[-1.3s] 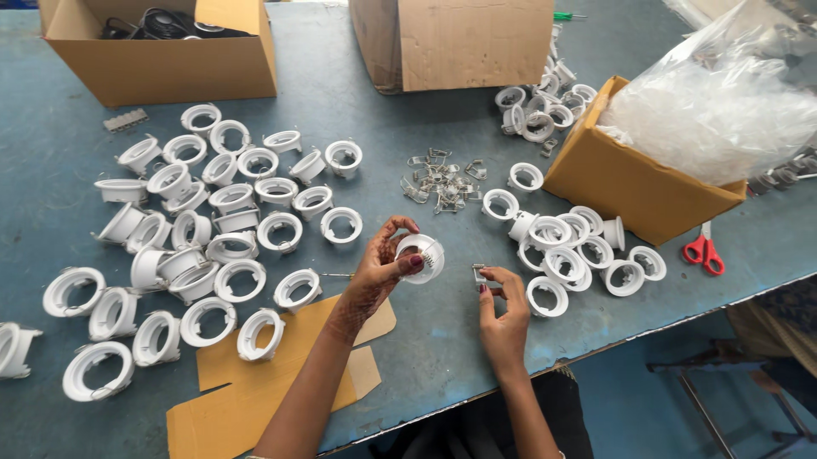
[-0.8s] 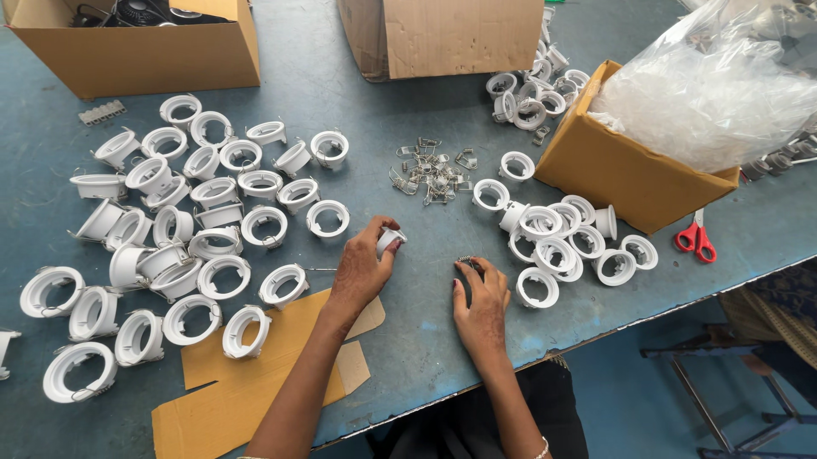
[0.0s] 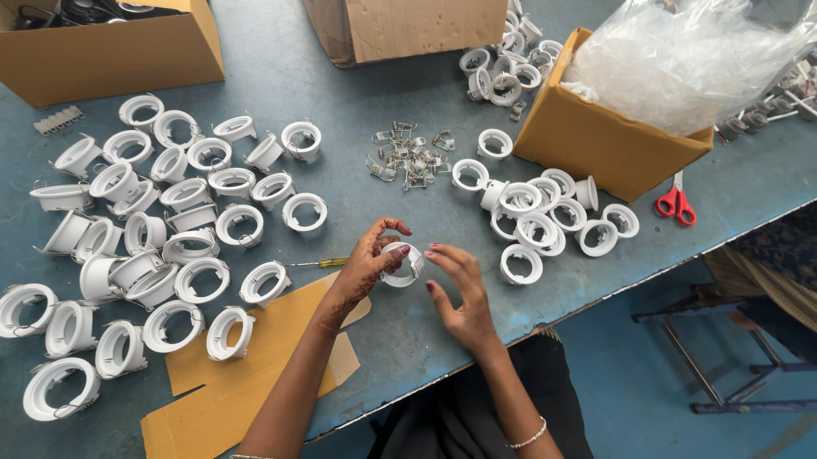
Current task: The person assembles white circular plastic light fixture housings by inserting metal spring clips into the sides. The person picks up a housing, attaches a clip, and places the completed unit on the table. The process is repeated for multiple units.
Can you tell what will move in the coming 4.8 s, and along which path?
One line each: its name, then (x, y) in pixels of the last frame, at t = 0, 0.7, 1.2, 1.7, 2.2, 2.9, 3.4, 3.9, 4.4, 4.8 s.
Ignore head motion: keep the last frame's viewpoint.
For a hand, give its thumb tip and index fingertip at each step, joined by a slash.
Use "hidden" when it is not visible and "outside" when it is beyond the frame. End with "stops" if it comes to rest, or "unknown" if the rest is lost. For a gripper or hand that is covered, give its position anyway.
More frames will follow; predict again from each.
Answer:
white plastic ring housing: (400, 264) (414, 278) (421, 281) (417, 281) (414, 267) (356, 215) (345, 209) (339, 183) stops
metal spring clip: (444, 252) (441, 255) (441, 255) (441, 255) (444, 257) (447, 260) (440, 256) (439, 256) (430, 255) (438, 268)
left hand: (408, 250)/(408, 233) (419, 284)/(422, 239) (429, 280)/(424, 246) (425, 278)/(418, 243) (422, 261)/(411, 235) (353, 242)/(374, 216) (355, 230)/(355, 220) (370, 225)/(356, 201) (417, 247)/(424, 237) (433, 267)/(437, 259)
right hand: (428, 284)/(429, 256) (435, 285)/(430, 270) (440, 286)/(437, 276) (438, 286)/(435, 278) (434, 283)/(432, 258) (451, 270)/(455, 250) (442, 268)/(444, 251) (442, 268)/(441, 255) (441, 271)/(443, 253) (443, 273)/(437, 268)

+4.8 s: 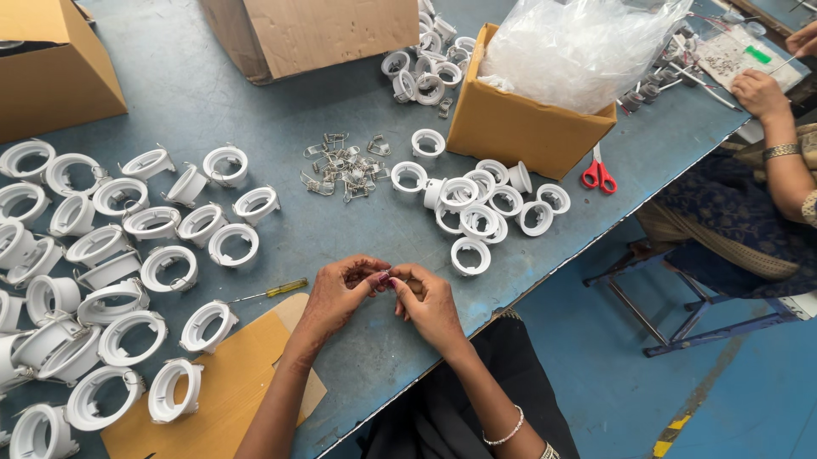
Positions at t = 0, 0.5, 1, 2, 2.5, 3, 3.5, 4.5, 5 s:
white plastic ring housing: (408, 177) (408, 177) (408, 177) (408, 177) (410, 179) (403, 197) (346, 267) (371, 294) (370, 296)
metal spring clip: (388, 277) (392, 279) (399, 272) (391, 278) (391, 283) (393, 282) (400, 272) (390, 313) (393, 322)
left hand: (382, 277)/(386, 268) (390, 281)/(387, 281) (397, 283)/(393, 282) (393, 281)/(390, 270) (416, 218)/(416, 187) (408, 191)/(399, 186) (330, 265)/(350, 244) (344, 278)/(377, 279) (389, 298)/(377, 288)
right hand: (393, 281)/(387, 277) (394, 282)/(397, 279) (404, 274)/(405, 274) (397, 291)/(388, 277) (398, 296)/(389, 283) (401, 296)/(392, 281) (406, 285)/(396, 274) (398, 312)/(383, 316) (397, 315)/(383, 319)

